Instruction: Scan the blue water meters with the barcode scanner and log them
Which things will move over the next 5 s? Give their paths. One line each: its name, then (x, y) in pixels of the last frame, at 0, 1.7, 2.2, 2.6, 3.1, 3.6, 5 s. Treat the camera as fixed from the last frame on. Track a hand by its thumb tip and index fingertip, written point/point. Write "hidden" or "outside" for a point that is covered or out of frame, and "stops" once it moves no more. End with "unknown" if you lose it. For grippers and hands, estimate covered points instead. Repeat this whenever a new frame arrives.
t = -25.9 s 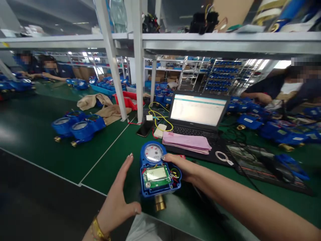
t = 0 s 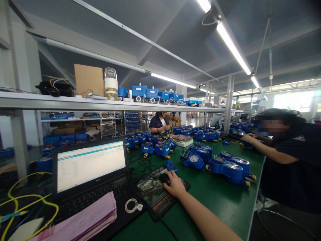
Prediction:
black computer mouse: (165, 179) (168, 184) (169, 182) (173, 187) stops
right hand: (164, 184)/(164, 173) (166, 187)/(165, 180) (166, 186)/(167, 178) outside (129, 239)/(131, 233) outside outside

